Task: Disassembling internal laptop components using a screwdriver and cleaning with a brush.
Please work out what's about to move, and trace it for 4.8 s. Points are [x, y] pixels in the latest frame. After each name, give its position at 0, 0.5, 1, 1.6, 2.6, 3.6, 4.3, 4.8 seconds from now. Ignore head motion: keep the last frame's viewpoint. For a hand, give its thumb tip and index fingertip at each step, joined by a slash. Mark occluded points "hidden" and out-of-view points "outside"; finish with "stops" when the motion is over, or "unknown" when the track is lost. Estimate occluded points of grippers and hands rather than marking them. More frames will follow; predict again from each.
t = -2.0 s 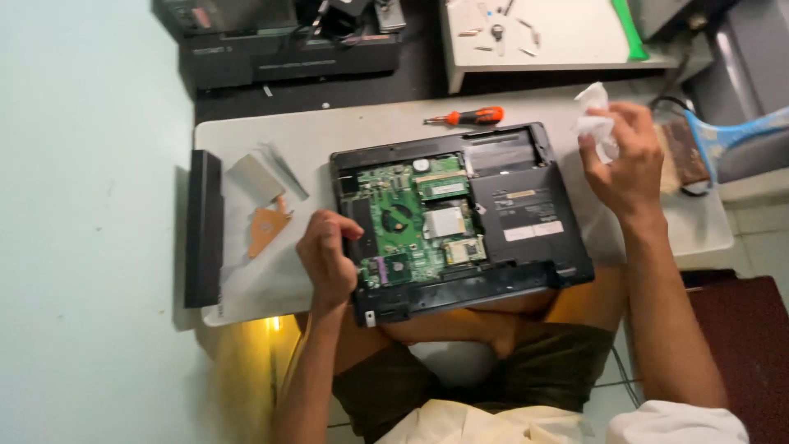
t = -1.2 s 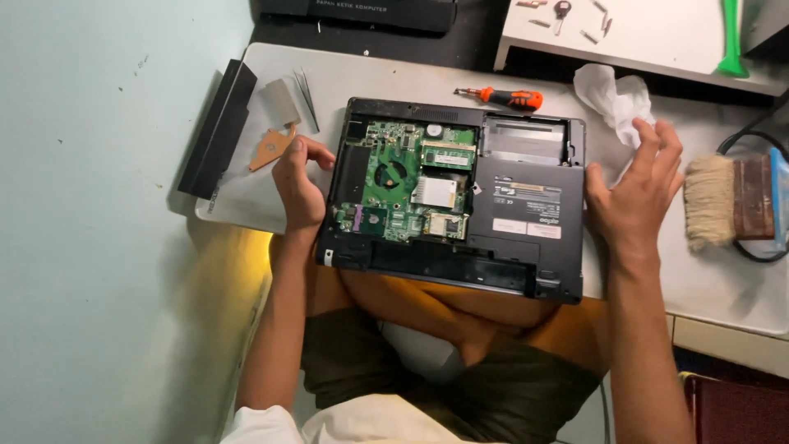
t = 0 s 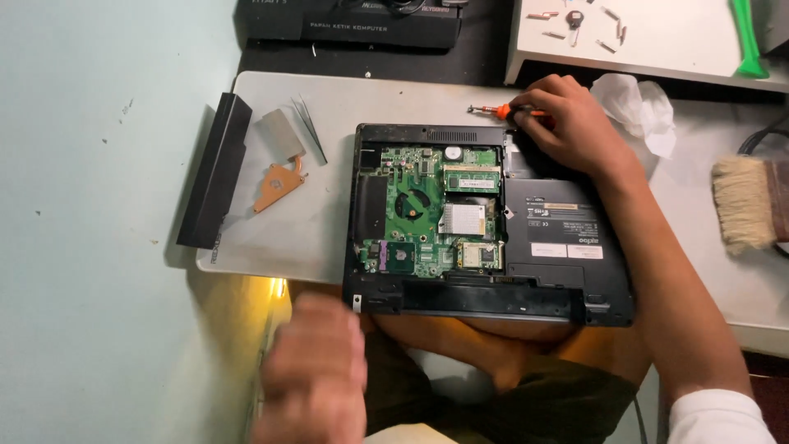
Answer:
orange and black screwdriver: [513, 111] [516, 115] [515, 113] [520, 109] [511, 108] [529, 107] hidden hidden

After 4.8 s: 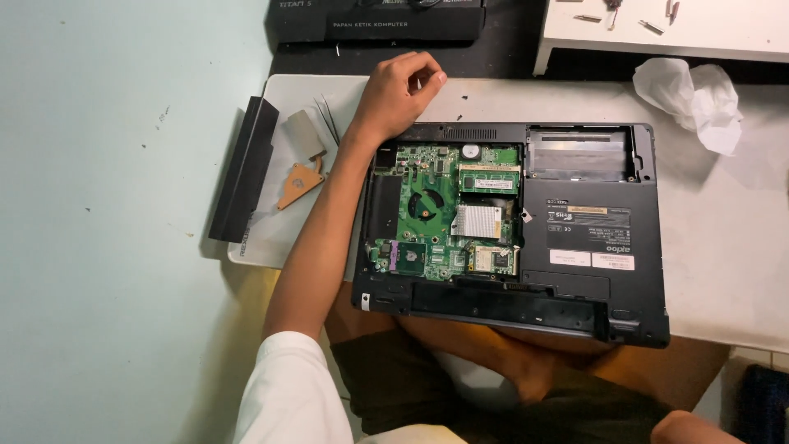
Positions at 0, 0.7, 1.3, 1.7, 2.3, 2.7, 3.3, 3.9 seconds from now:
orange and black screwdriver: hidden outside [563, 74] [557, 80] [551, 75] [541, 83] [518, 90] [511, 88]
left hand: [440, 76]/[436, 83] [442, 74]/[437, 80] [444, 78]/[441, 88] [452, 83]/[447, 86] [410, 42]/[409, 52] [418, 70]/[414, 72] [431, 73]/[431, 74] [453, 94]/[454, 91]

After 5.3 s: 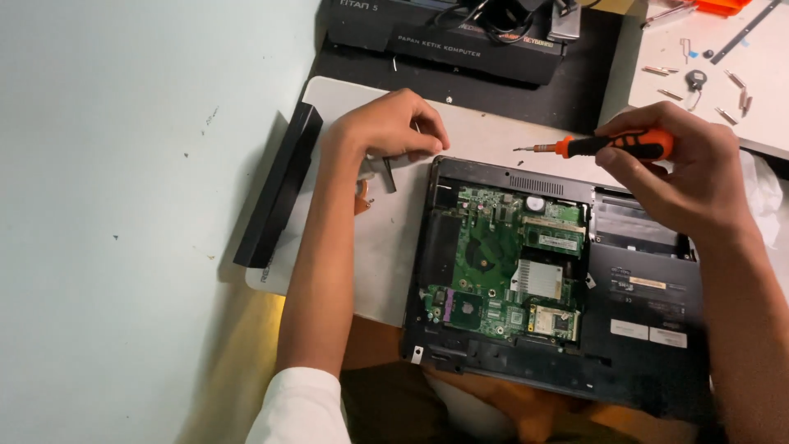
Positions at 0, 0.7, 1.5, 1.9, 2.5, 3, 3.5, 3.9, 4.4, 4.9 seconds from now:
orange and black screwdriver: [604, 146] [481, 122] [458, 116] [451, 110] [457, 113] [465, 108] [470, 105] [463, 111] [465, 106] [457, 126]
tiny black screw: [515, 149] [440, 157] hidden hidden hidden hidden hidden hidden hidden hidden
left hand: [432, 150]/[442, 153] [429, 159]/[441, 158] [430, 156]/[443, 153] [454, 151]/[460, 132] [452, 153]/[454, 128] [456, 153]/[458, 127] [448, 147]/[460, 122] [449, 151]/[461, 131] [447, 152]/[458, 126] [455, 153]/[452, 126]
right hand: [604, 161]/[608, 135] [480, 131]/[476, 111] [453, 121]/[458, 90] [424, 101]/[455, 82] [426, 111]/[474, 102] [429, 103]/[506, 116] [450, 114]/[471, 93] [444, 114]/[461, 86] [430, 107]/[497, 92] [425, 100]/[505, 119]

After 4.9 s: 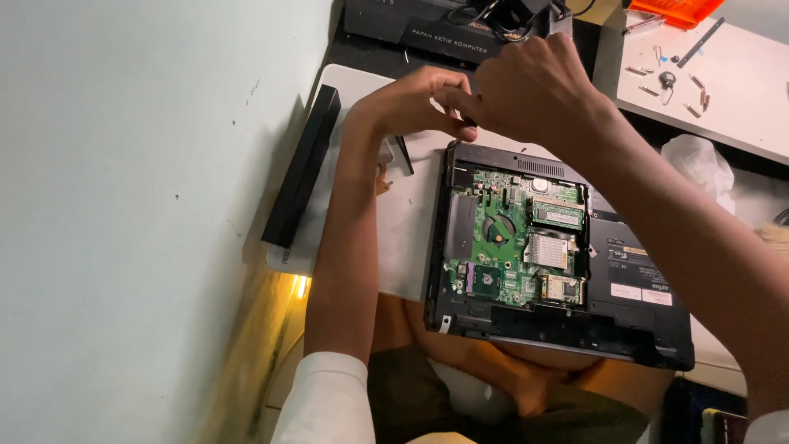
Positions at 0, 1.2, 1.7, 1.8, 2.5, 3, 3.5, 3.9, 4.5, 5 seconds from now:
orange and black screwdriver: [472, 113] [482, 97] [476, 115] [476, 112] [478, 119] [467, 123] [472, 124] [603, 139] [586, 150] [586, 152]
left hand: [468, 138]/[466, 114] [468, 140]/[467, 118] [463, 143]/[481, 105] [469, 144]/[468, 114] [430, 108]/[456, 110] [444, 134]/[452, 144] [453, 140]/[441, 152] [526, 120]/[505, 128] [534, 123]/[515, 144] [519, 145]/[511, 147]
right hand: [446, 88]/[514, 108] [474, 100]/[512, 104] [458, 87]/[517, 102] [449, 95]/[519, 108] [463, 129]/[487, 111] [472, 134]/[483, 122] [477, 139]/[471, 114] [595, 138]/[596, 134] [581, 154]/[582, 149] [581, 153]/[584, 147]

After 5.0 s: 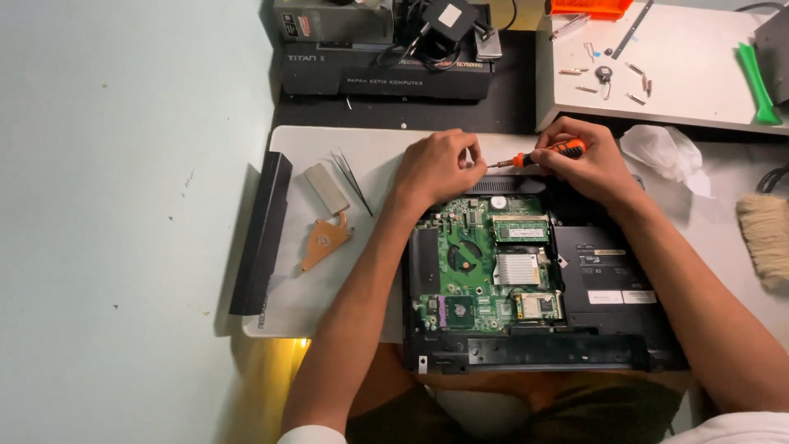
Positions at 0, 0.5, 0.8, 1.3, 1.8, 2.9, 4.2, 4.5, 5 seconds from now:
orange and black screwdriver: [542, 154] [547, 153] [540, 144] [564, 153] [553, 161] [548, 171] [680, 135] [669, 136] [672, 137]
tiny black screw: [486, 166] [494, 164] [487, 161] [506, 156] [495, 164] [494, 168] [624, 176] [619, 185] [626, 181]
left hand: [476, 163]/[470, 165] [482, 165]/[483, 164] [470, 151]/[472, 149] [484, 160]/[486, 157] [490, 165]/[492, 162] [483, 167]/[486, 165] [497, 181]/[489, 178] stops
right hand: [538, 156]/[539, 150] [538, 152]/[540, 147] [535, 148]/[540, 143] [558, 153]/[560, 148] [548, 163]/[551, 154] [540, 177]/[543, 156] [670, 121]/[678, 131] [659, 126]/[670, 133] [660, 132]/[672, 133]

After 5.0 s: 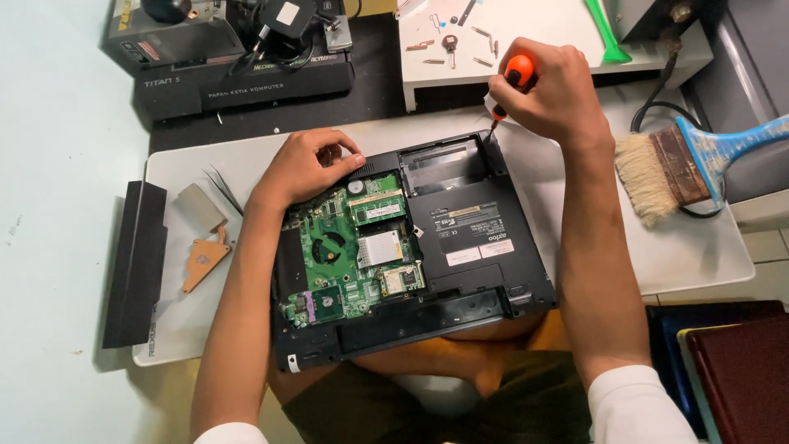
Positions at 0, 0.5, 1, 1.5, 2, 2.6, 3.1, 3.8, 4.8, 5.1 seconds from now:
orange and black screwdriver: [513, 84] [494, 122] [492, 96] [489, 116] [490, 106] [491, 93] [491, 89] [493, 96] stops
left hand: [358, 162]/[356, 159] [362, 171]/[353, 170] [498, 148]/[491, 125] [497, 131]/[494, 118] [500, 140]/[492, 118] [488, 123]/[491, 119] [488, 127]/[493, 123] [502, 135]/[493, 118] [491, 127]/[492, 122] [494, 129]/[496, 107]
right hand: [499, 81]/[512, 80] [506, 115]/[509, 108] [489, 105]/[517, 112] [488, 85]/[513, 92] [473, 86]/[517, 93] [470, 105]/[499, 69] [469, 110]/[502, 82] [462, 95]/[525, 103] [474, 93]/[527, 98] [489, 102]/[527, 96]

